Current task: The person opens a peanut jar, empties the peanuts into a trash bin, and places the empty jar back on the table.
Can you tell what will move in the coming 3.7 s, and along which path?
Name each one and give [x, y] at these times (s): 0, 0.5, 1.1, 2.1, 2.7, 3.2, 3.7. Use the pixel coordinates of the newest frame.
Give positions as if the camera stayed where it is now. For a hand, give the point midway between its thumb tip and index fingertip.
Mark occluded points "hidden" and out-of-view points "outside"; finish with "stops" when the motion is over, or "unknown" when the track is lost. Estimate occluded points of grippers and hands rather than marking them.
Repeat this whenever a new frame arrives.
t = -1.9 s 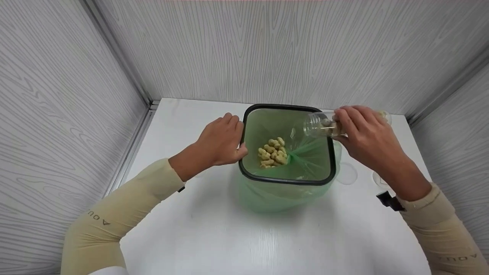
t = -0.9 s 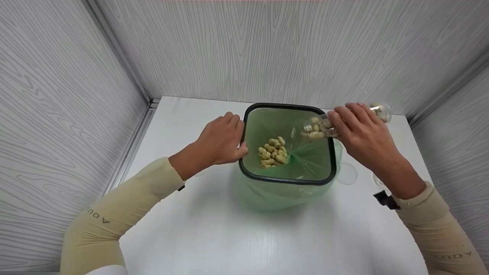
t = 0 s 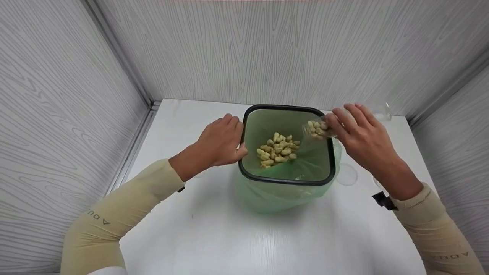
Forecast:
clear plastic jar: [347, 122] [353, 121] [352, 120] [350, 126] [355, 125] [357, 122] [353, 122]
right hand: [328, 119] [334, 117] [333, 114] [338, 120] [336, 117] [337, 112] [330, 116]

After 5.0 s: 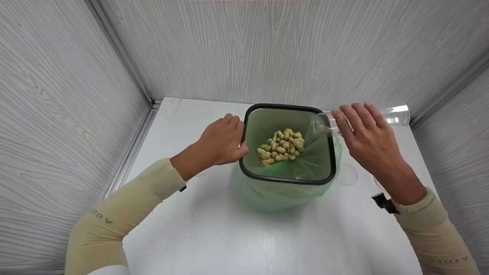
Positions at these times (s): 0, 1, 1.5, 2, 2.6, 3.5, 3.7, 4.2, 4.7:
clear plastic jar: [360, 121] [350, 123] [355, 122] [356, 124] [359, 128] [368, 137] [369, 138] [370, 145] [372, 153]
right hand: [338, 113] [329, 123] [334, 119] [334, 120] [340, 124] [363, 133] [364, 133] [367, 140] [368, 148]

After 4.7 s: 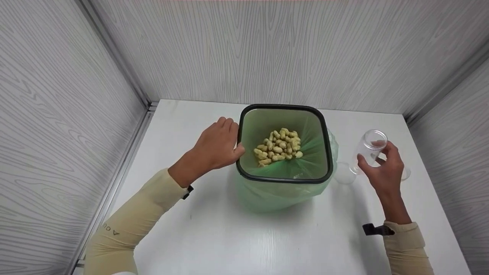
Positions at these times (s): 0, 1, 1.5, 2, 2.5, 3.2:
clear plastic jar: [368, 151] [349, 172] stops
right hand: [364, 146] [346, 165] [344, 169] [344, 169] [343, 169] [351, 166]

